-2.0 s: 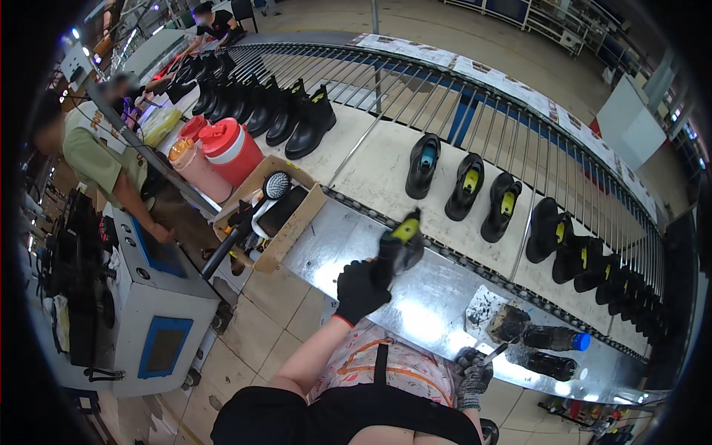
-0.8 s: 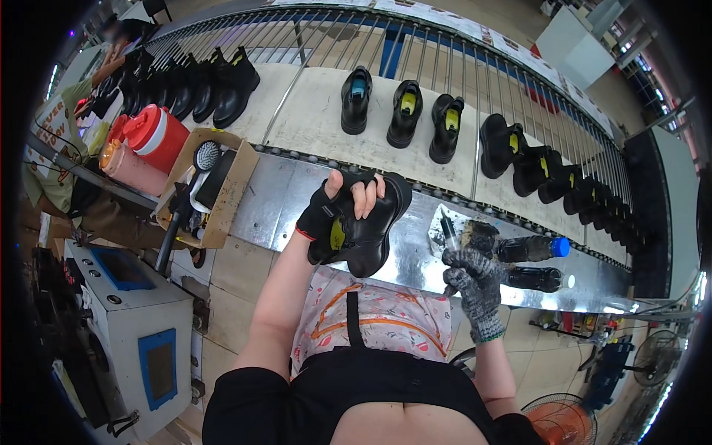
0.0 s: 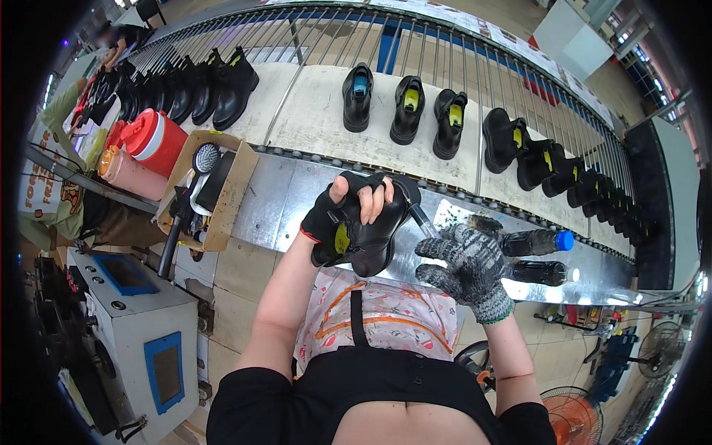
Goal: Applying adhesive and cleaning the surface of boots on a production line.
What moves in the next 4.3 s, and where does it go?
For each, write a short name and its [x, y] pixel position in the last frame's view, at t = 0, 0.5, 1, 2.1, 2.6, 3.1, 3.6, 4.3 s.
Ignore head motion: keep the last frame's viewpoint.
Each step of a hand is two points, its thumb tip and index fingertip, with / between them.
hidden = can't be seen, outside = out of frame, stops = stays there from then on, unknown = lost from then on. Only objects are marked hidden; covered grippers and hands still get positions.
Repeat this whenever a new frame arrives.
black ankle boot with yellow-green insole: [369, 231] [352, 215] [334, 204] [353, 202] [353, 212] [373, 237] [390, 242] [393, 225]
syringe applicator with black adhesive: [423, 220] [400, 220] [383, 240] [413, 254] [422, 247] [424, 243] [429, 270] [442, 278]
left hand: [330, 174]/[356, 222] [297, 157]/[329, 200] [272, 149]/[303, 182] [320, 143]/[321, 141] [322, 177]/[297, 163] [349, 248]/[318, 224] [375, 276]/[371, 243] [378, 243]/[388, 238]
right hand: [420, 270]/[425, 246] [404, 257]/[399, 257] [389, 258]/[386, 254] [446, 249]/[416, 259] [454, 244]/[424, 259] [447, 246]/[426, 257] [444, 269]/[430, 283] [453, 304]/[440, 308]

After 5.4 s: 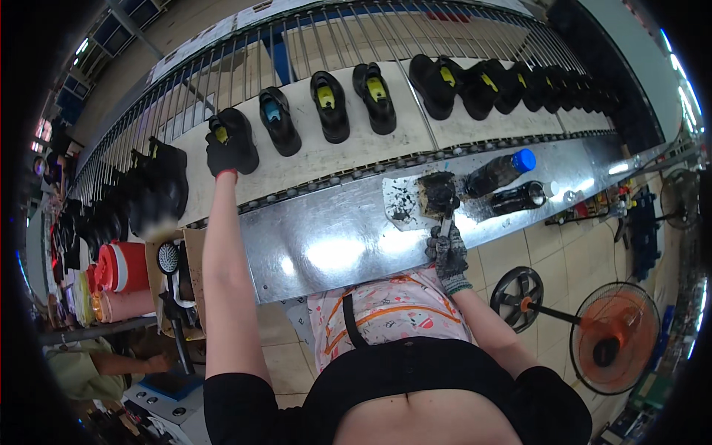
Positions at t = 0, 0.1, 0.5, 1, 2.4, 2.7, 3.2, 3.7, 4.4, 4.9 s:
black ankle boot with yellow-green insole: [235, 136] [235, 135] [249, 138] stops
syringe applicator with black adhesive: [447, 222] [447, 225] [373, 218] [352, 230] hidden [225, 244] [288, 236] [371, 251] [410, 206] [406, 210]
left hand: [237, 134]/[213, 135] [244, 146]/[218, 145] [366, 217]/[382, 218] [357, 236]/[350, 231] [229, 259]/[224, 246] [229, 251]/[223, 240] [299, 236]/[299, 230] [336, 225]/[335, 222] [382, 229]/[383, 225] [369, 231]/[367, 233]
right hand: [451, 228]/[439, 229] [450, 237]/[446, 229] [388, 243]/[401, 202] [384, 231]/[379, 215] [394, 204]/[402, 197] [400, 202]/[402, 195] [367, 231]/[361, 211] [384, 257]/[374, 249] [387, 235]/[386, 225] [384, 241]/[387, 232]

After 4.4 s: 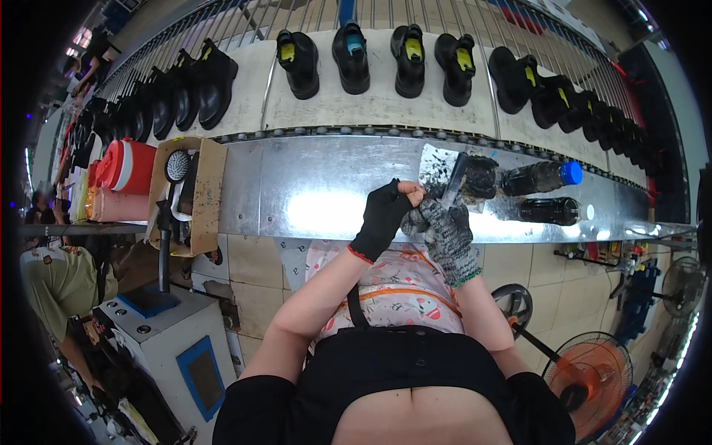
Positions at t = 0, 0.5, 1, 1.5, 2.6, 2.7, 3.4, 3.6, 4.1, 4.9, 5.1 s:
syringe applicator with black adhesive: [455, 180] [452, 183] [445, 182] [438, 185] [437, 196] [434, 196] [434, 195] [439, 198] [426, 199] [400, 188] [418, 189]
left hand: [418, 195]/[420, 191] [407, 192]/[403, 193] [403, 200]/[401, 197] [398, 203]/[393, 204] [400, 210]/[403, 210] [399, 208]/[404, 211] [401, 213]/[399, 211] [394, 210]/[393, 211] [228, 190]/[228, 189] [161, 221]/[160, 226] [167, 216]/[164, 221]
right hand: [423, 202]/[424, 192] [419, 207]/[423, 200] [414, 208]/[420, 197] [414, 209]/[411, 200] [414, 222]/[412, 215] [414, 221]/[410, 216] [421, 217]/[414, 207] [440, 211]/[426, 209] [430, 211]/[432, 195] [408, 215]/[403, 199] [409, 211]/[413, 180]

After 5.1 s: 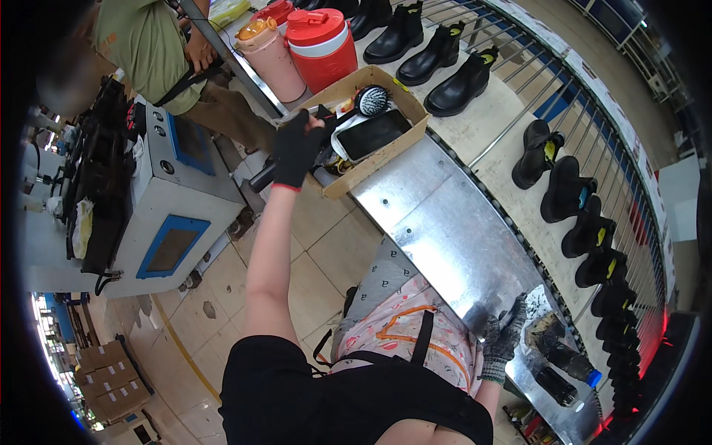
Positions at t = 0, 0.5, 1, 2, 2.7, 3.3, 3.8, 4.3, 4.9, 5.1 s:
yellow-handled scissors: hidden hidden hidden [316, 136] [423, 261] [476, 290] [450, 291] [448, 292] stops
left hand: [322, 128]/[313, 129] [338, 157]/[337, 150] [336, 166]/[335, 165] [317, 143]/[318, 133] [367, 226]/[371, 237] [428, 267]/[435, 259] [429, 276]/[430, 273] [427, 274]/[427, 271] [426, 269]/[428, 267] [428, 271]/[428, 273]
right hand: [494, 315]/[514, 298] [498, 310]/[521, 289] [498, 312]/[516, 288] [507, 309]/[516, 297] [427, 299]/[431, 252] [471, 293]/[483, 274] [449, 307]/[464, 282] [443, 307]/[460, 283] [434, 309]/[458, 281] [433, 309]/[457, 281]

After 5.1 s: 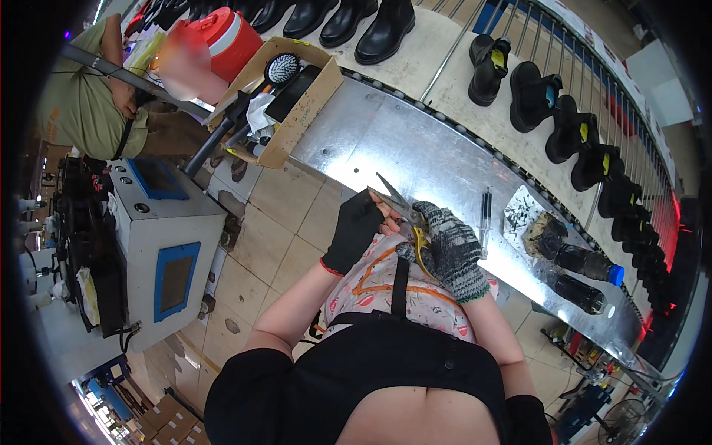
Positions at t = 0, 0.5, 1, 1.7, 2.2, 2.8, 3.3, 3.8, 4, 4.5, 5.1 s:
yellow-handled scissors: [413, 222] [414, 224] [416, 226] [415, 225] [427, 224] [416, 227] [418, 227] [415, 225] [414, 224] [425, 230] [418, 229]
left hand: [385, 205]/[387, 208] [385, 205]/[389, 209] [384, 203]/[392, 203] [383, 203]/[390, 206] [385, 205]/[393, 207] [385, 205]/[390, 212] [389, 210]/[392, 204] [392, 209]/[394, 208] [391, 211]/[394, 209] [389, 220]/[393, 215] [394, 213]/[395, 211]
right hand: [407, 245]/[424, 208] [406, 247]/[423, 212] [406, 246]/[421, 216] [404, 244]/[421, 218] [419, 231]/[406, 228] [412, 243]/[422, 214] [409, 244]/[414, 215] [404, 246]/[423, 211] [403, 248]/[422, 213] [436, 232]/[410, 225] [407, 250]/[428, 214]

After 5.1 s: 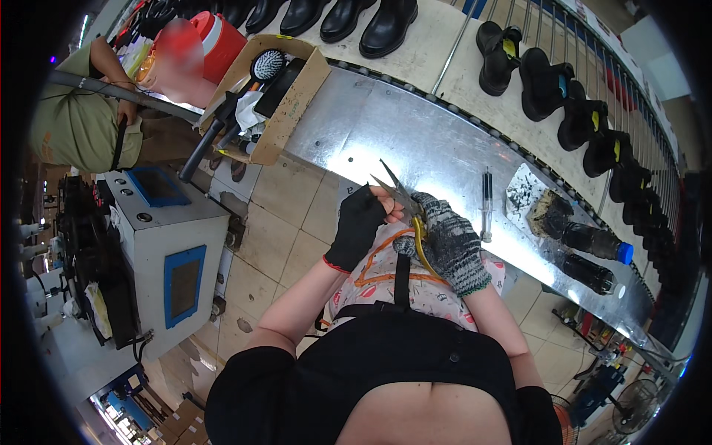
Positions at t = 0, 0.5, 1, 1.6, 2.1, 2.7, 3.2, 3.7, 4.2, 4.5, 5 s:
syringe applicator with black adhesive: [486, 204] [486, 204] [486, 204] [490, 199] [489, 193] [534, 255] [530, 252] [526, 249] [530, 252] [526, 245] [522, 235]
yellow-handled scissors: [414, 215] [464, 198] [354, 171] [222, 80] hidden hidden hidden hidden hidden hidden hidden
small applicator needle tip: hidden hidden hidden hidden hidden [470, 201] [504, 193] [495, 204] [504, 211] [507, 219] [510, 227]
left hand: [389, 200]/[390, 198] [387, 211]/[396, 208] [343, 156]/[347, 159] [224, 94]/[226, 85] [222, 74]/[222, 57] [463, 204]/[461, 199] [501, 197]/[501, 192] [494, 205]/[495, 200] [499, 214]/[503, 208] [503, 219]/[503, 213] [504, 227]/[508, 218]
right hand: [405, 238]/[423, 198] [453, 201]/[439, 194] [370, 200]/[364, 153] [484, 216]/[506, 187] [489, 215]/[502, 194] [524, 266]/[538, 260] [519, 264]/[534, 255] [518, 258]/[529, 250] [523, 258]/[537, 244] [521, 249]/[527, 236] [520, 237]/[528, 226]

